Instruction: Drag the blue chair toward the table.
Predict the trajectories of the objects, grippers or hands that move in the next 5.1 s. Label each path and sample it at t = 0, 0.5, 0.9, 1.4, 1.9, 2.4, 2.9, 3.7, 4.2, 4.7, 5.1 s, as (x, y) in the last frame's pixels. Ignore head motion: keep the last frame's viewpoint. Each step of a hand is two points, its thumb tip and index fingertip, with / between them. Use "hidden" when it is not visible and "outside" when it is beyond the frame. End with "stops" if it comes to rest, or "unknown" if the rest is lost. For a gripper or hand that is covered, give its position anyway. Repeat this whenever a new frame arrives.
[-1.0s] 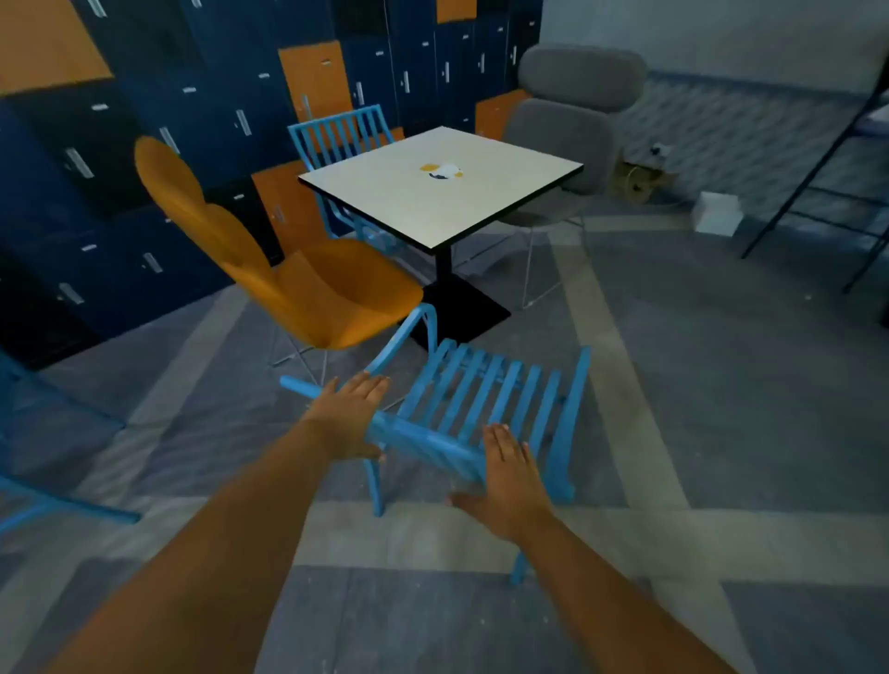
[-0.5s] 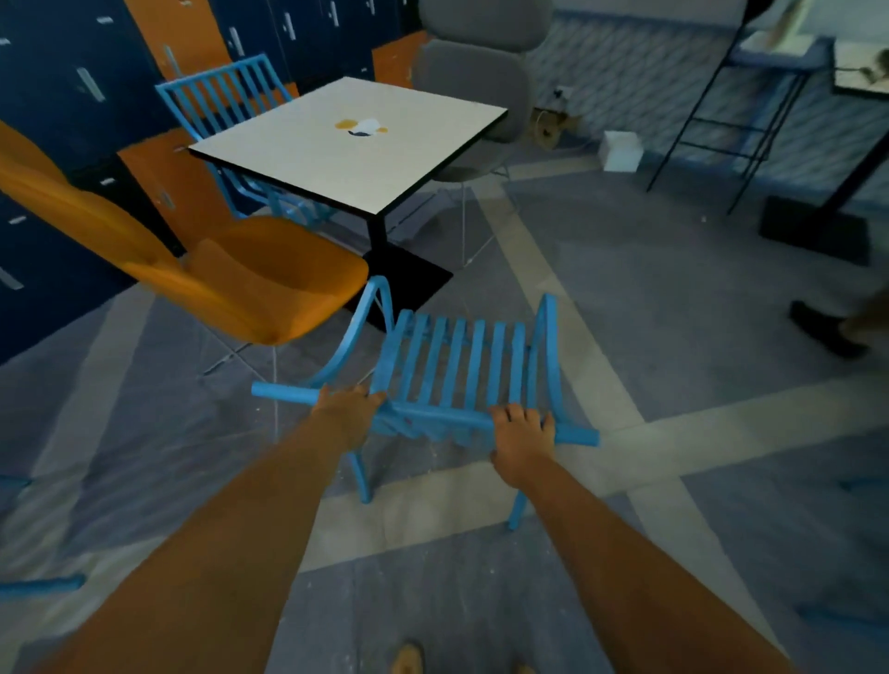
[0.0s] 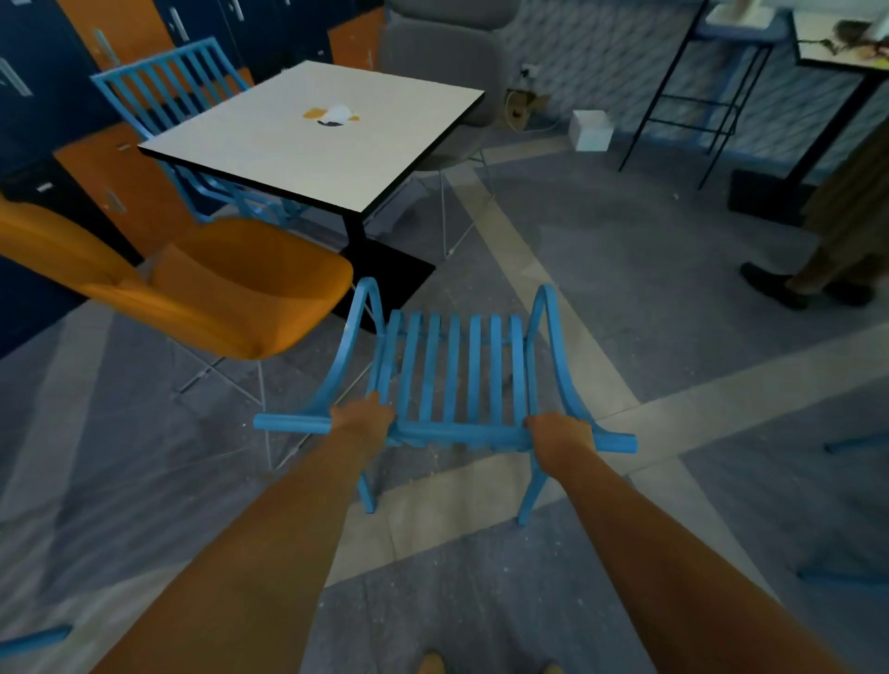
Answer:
blue slatted armchair: (451, 386) (482, 378) (554, 350) (606, 288) (677, 252) (717, 226) (767, 213) (775, 230) (779, 230) (758, 228) (726, 209)
left hand: (372, 427)/(387, 417) (409, 424)/(406, 415) (502, 403)/(490, 395) (577, 346)/(560, 340) (669, 307)/(645, 306) (723, 282)/(697, 280) (784, 263)/(761, 264) (800, 288)/(776, 295) (805, 286)/(787, 296) (788, 284)/(775, 295) (745, 261)/(732, 271)
right hand: (546, 444)/(531, 426) (578, 429)/(560, 418) (648, 371)/(628, 364) (683, 293)/(663, 295) (731, 239)/(712, 241) (754, 212)/(738, 217) (792, 197)/(773, 206) (812, 215)/(795, 224) (813, 225)/(801, 223) (798, 223)/(790, 221) (760, 204)/(752, 202)

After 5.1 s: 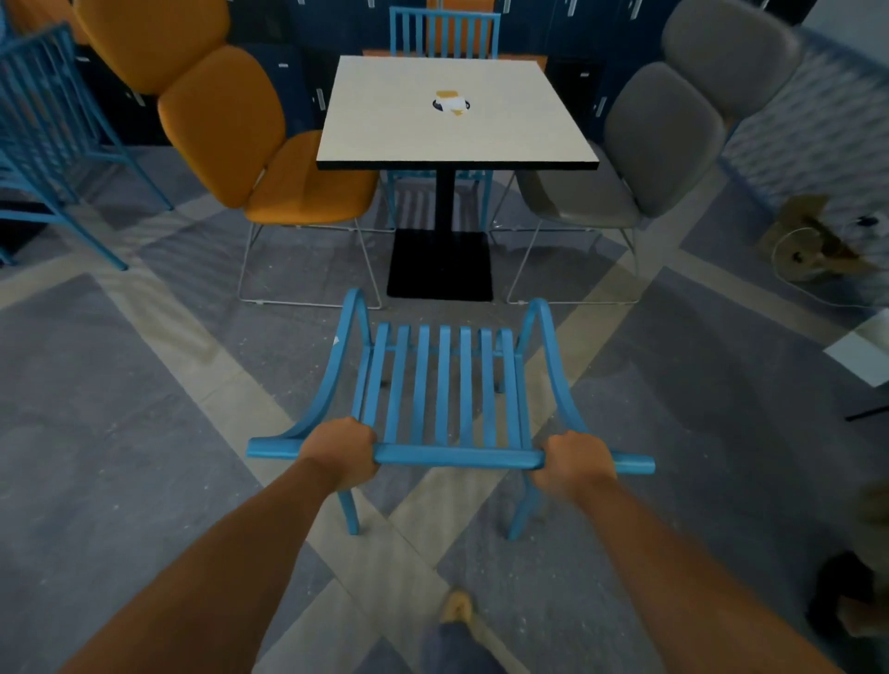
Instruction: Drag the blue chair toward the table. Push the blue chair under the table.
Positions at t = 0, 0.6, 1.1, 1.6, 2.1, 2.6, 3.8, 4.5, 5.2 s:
blue slatted armchair: (443, 403) (451, 329) (440, 270) (433, 246) (437, 234) (444, 228) stops
left hand: (369, 458)/(366, 456) (381, 371)/(376, 370) (383, 305)/(381, 308) (385, 278)/(382, 281) (390, 268)/(387, 272) (400, 265)/(396, 262) (357, 254)/(362, 256) (430, 257)/(433, 260) (431, 260)/(434, 261)
right hand: (528, 466)/(547, 463) (516, 379)/(534, 380) (504, 316)/(515, 318) (497, 290)/(507, 293) (499, 277)/(510, 281) (511, 269)/(511, 265) (549, 264)/(540, 267) (496, 264)/(481, 259) (497, 263)/(479, 259)

